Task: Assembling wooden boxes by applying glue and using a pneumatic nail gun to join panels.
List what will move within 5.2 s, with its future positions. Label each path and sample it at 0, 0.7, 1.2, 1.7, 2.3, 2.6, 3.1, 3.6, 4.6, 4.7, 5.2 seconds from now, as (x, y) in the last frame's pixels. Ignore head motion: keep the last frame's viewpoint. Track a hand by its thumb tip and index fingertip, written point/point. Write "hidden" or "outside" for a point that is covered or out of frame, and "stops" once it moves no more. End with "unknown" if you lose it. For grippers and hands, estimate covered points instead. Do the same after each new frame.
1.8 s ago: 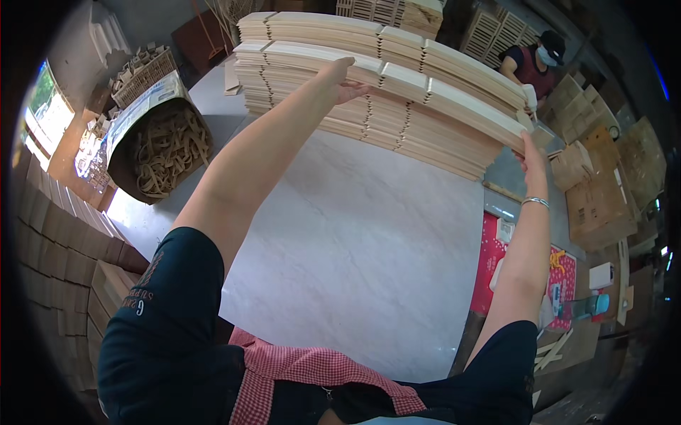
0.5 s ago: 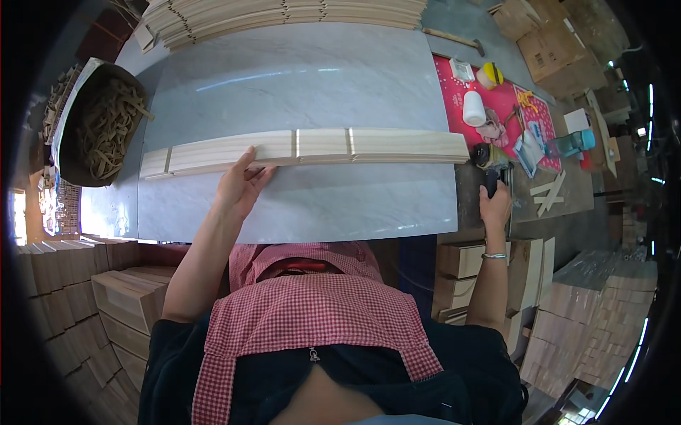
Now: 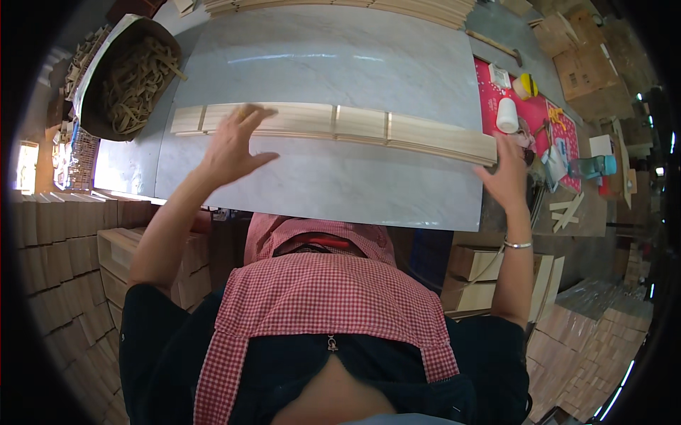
grooved wooden strip (box frame piece): (335, 118) (326, 91) (319, 147) (308, 173) (324, 172) stops
grooved wooden strip: hidden hidden hidden hidden (317, 145) (317, 145) (317, 145) (323, 146) (316, 130) stops
left hand: (271, 148)/(272, 111) (236, 109)/(239, 83) (237, 152)/(237, 121) (231, 188)/(225, 156) (234, 189)/(226, 162) (197, 166)/(177, 151) (195, 164)/(172, 152) (190, 136)/(173, 130) (195, 98)/(184, 96) (194, 94)/(184, 91) (206, 84)/(195, 81)
right hand: (479, 167)/(493, 135) (450, 121)/(449, 100) (447, 168)/(445, 143) (432, 202)/(438, 176) (447, 203)/(456, 187) (478, 190)/(487, 177) (480, 188)/(489, 174) (481, 164)/(490, 151) (482, 129)/(489, 117) (481, 126)/(488, 114) (477, 121)/(483, 111)

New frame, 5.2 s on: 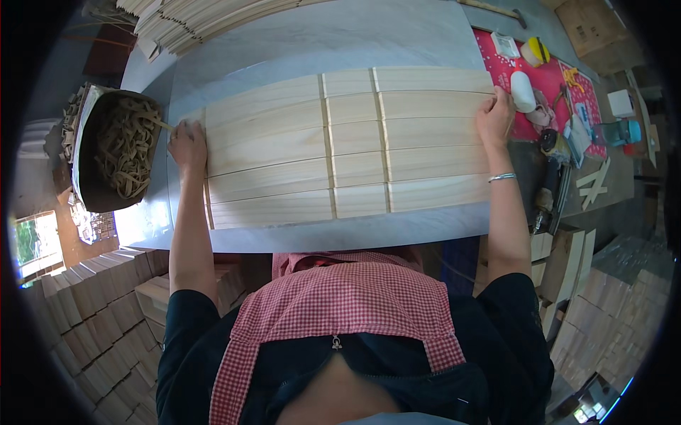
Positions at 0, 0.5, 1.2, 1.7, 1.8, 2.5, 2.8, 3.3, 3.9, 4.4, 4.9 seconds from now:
white glue bottle with red nozzle: (522, 91) (522, 91) (550, 87) (426, 87) (423, 83) (440, 197) (443, 226) (381, 98) (382, 167) (388, 227) (241, 116)
left hand: (196, 124)/(185, 122) (197, 124)/(185, 123) (324, 180)/(306, 136) (367, 215)/(354, 157) (367, 214)/(355, 157) (368, 209)/(354, 153) (368, 207)/(354, 151) (344, 223)/(329, 162) (313, 219)/(300, 169) (312, 210)/(296, 164) (203, 139)/(197, 120)
right hand: (490, 101)/(494, 88) (492, 99)/(497, 90) (535, 88)/(549, 93) (431, 81)/(443, 86) (426, 78)/(441, 83) (445, 194)/(462, 187) (451, 223)/(465, 213) (386, 93)/(404, 95) (387, 160)/(408, 155) (398, 219)/(413, 206) (247, 109)/(271, 99)

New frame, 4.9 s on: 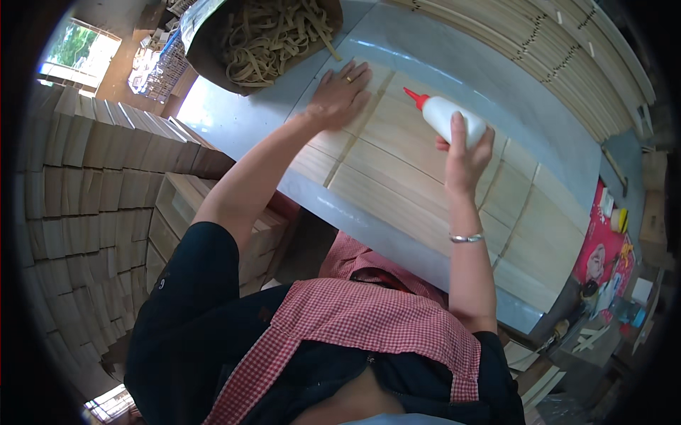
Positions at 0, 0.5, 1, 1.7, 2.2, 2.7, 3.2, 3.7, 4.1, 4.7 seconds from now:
white glue bottle with red nozzle: (452, 120) (425, 109) (391, 176) (508, 220) (609, 237) (592, 261) (589, 247) (582, 275) (572, 299) (550, 336)
left hand: (364, 93)/(367, 71) (363, 92)/(369, 73) (352, 122)/(360, 99) (340, 119)/(347, 97) (369, 205)/(391, 163) (521, 250)/(546, 217) (528, 251)/(552, 207) (527, 249)/(550, 205) unknown
right hand: (457, 117)/(467, 122) (424, 104)/(444, 110) (388, 174)/(412, 169) (517, 234)/(527, 218) (609, 240)/(611, 249) (601, 267)/(596, 267) (596, 248)/(593, 255) (588, 274)/(587, 279) (578, 300)/(577, 302) (556, 335)/(557, 336)

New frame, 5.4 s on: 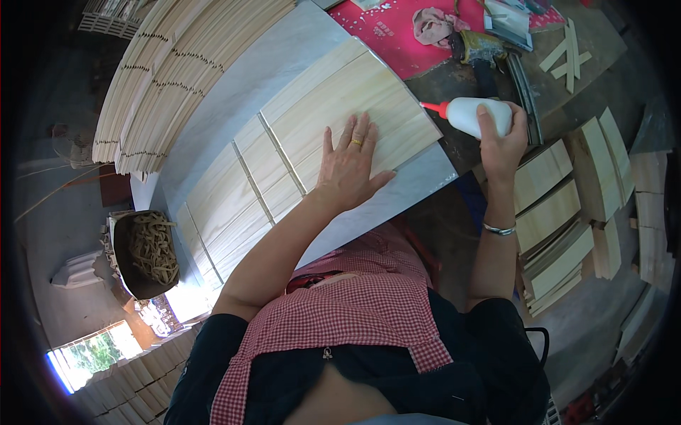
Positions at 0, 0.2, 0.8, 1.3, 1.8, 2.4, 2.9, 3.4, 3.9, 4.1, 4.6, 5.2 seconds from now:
grooved wooden strip (box frame piece): (279, 231) (279, 231) (279, 231) (279, 231) (279, 231) (278, 228) (269, 178) (261, 188) (250, 172) (235, 175) (226, 178) (269, 230)
white glue bottle with red nozzle: (478, 117) (466, 108) (432, 65) (409, 7) (388, 11) stops
right hand: (479, 109)/(497, 105) (468, 101)/(488, 98) (431, 57)/(454, 55) (405, 3)/(430, 4) (403, 39)/(408, 19) (380, 183)/(362, 161) (383, 116)/(363, 100) (388, 83)/(383, 67) (320, 87)/(313, 77) (310, 85)/(301, 77) (278, 136)/(269, 130) (296, 230)/(291, 226)

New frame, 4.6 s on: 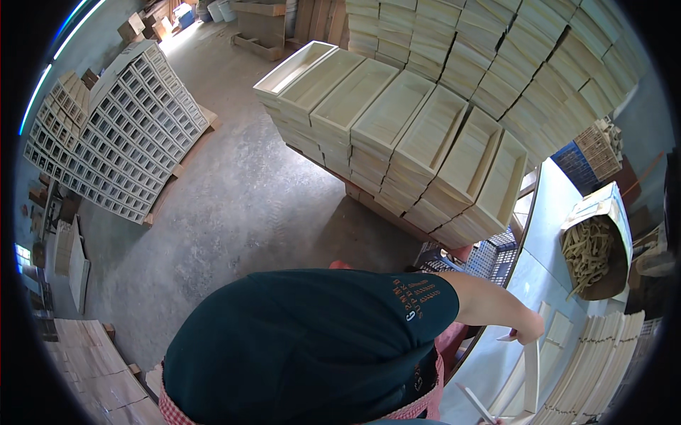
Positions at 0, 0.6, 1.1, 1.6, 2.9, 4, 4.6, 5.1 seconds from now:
grooved wooden strip (box frame piece): (516, 388) (470, 384) (466, 390) (466, 390) (485, 390) (477, 382) (467, 389) (462, 394)
tan rubber band: hidden hidden hidden hidden hidden (573, 351) (525, 387) (512, 349)
left hand: (517, 336)/(515, 335) (499, 351)/(505, 346) (502, 357)/(507, 350) (501, 361)/(507, 350) (466, 355)/(505, 366) (467, 350)/(507, 364) (467, 348)/(517, 348) (469, 349)/(517, 345)
right hand: outside/(484, 424) (451, 398)/(455, 399) (451, 392)/(455, 395) (455, 390)/(459, 394) (466, 368)/(481, 354) (581, 358)/(580, 361) (531, 398)/(529, 403) (511, 354)/(511, 359)

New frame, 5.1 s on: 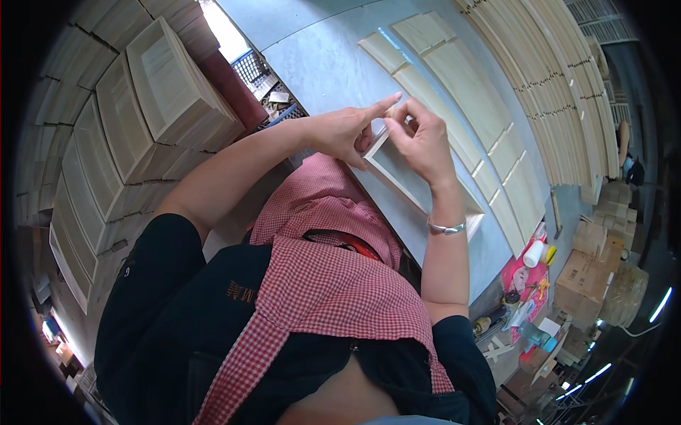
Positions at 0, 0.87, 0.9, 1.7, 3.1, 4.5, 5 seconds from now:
tan rubber band: (392, 115) (408, 146) (404, 150) hidden hidden hidden hidden
left hand: (357, 168)/(394, 100) (362, 161)/(397, 113) (361, 161)/(397, 115) (348, 158)/(384, 109) (358, 149)/(364, 132) (354, 106)/(348, 123) (352, 137)/(342, 145)
right hand: (394, 123)/(401, 128) (353, 167)/(356, 163) (347, 173)/(350, 168) (464, 238)/(478, 213) (463, 243)/(472, 230) (529, 239)/(534, 243) (549, 258)/(546, 267)

